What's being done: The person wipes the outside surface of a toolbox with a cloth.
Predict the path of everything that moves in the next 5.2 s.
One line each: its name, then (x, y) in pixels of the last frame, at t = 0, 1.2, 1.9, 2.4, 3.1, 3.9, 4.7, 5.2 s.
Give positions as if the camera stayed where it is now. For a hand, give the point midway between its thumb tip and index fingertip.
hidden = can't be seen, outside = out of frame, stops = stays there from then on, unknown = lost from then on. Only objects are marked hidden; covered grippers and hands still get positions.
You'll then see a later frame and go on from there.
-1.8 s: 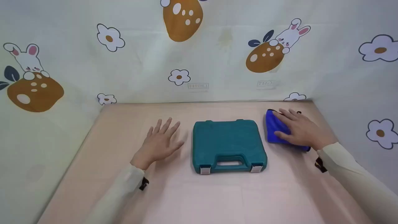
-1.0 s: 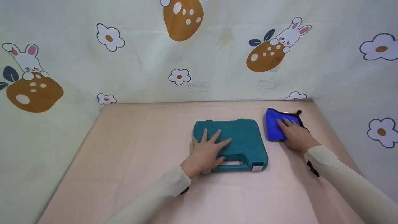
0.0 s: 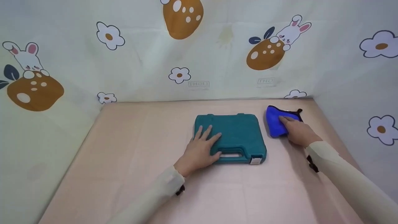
teal plastic toolbox: (229, 138) (230, 138) (231, 134) (233, 131) stops
blue cloth with black trim: (284, 122) (262, 118) (251, 109) (252, 107) (234, 109) (228, 109) (219, 110) (217, 110)
left hand: (219, 145) (204, 145) (206, 140) (207, 137) stops
right hand: (281, 126) (263, 117) (250, 109) (249, 108) (227, 112) (220, 113) (212, 113) unknown

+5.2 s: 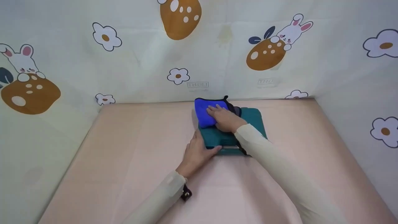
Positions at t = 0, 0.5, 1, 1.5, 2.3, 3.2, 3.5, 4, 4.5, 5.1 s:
blue cloth with black trim: (217, 112) (214, 112) (214, 112) (214, 112) (216, 113) (236, 113) (239, 113) (244, 113) (245, 114) (233, 117)

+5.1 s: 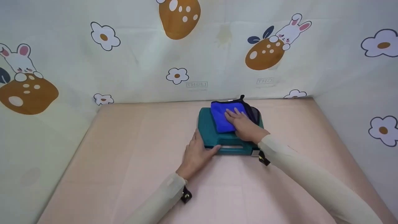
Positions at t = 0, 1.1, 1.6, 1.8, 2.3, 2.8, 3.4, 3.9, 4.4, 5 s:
blue cloth with black trim: (233, 116) (210, 121) (209, 120) (209, 120) (209, 120) (213, 121) (223, 122) (234, 119) (236, 117) (235, 113)
right hand: (228, 122) (207, 128) (207, 128) (207, 127) (208, 127) (213, 127) (222, 128) (234, 125) (235, 123) (233, 119)

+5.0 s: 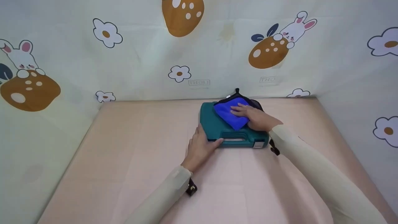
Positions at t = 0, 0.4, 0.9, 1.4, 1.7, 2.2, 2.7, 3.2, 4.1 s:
blue cloth with black trim: (237, 112) (237, 112) (239, 112) (241, 114) (242, 114) (245, 113) (246, 117) (247, 121) (245, 123)
right hand: (236, 118) (235, 118) (238, 120) (240, 121) (241, 121) (243, 120) (245, 124) (245, 128) (241, 130)

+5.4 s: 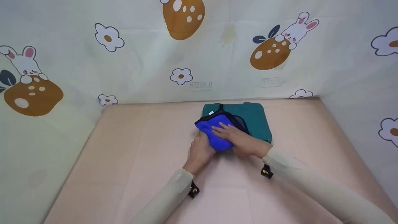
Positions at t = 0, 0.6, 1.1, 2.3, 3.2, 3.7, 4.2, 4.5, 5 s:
blue cloth with black trim: (221, 130) (226, 134) (230, 138) (240, 141) (251, 140) (252, 139) (254, 138) (258, 135) (263, 130)
right hand: (221, 139) (228, 143) (233, 145) (241, 149) (250, 149) (250, 148) (253, 146) (255, 144) (261, 138)

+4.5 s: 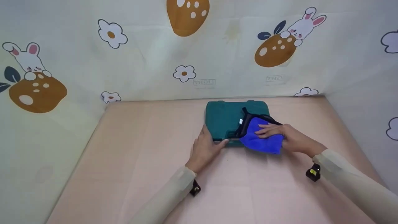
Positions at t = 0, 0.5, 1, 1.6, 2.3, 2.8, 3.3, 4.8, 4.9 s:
blue cloth with black trim: (262, 133) (267, 128) (269, 124) (263, 113) (256, 106) (252, 101) (249, 99) (226, 98) (222, 98)
right hand: (258, 142) (265, 136) (267, 130) (268, 120) (257, 112) (254, 106) (251, 104) (226, 101) (223, 101)

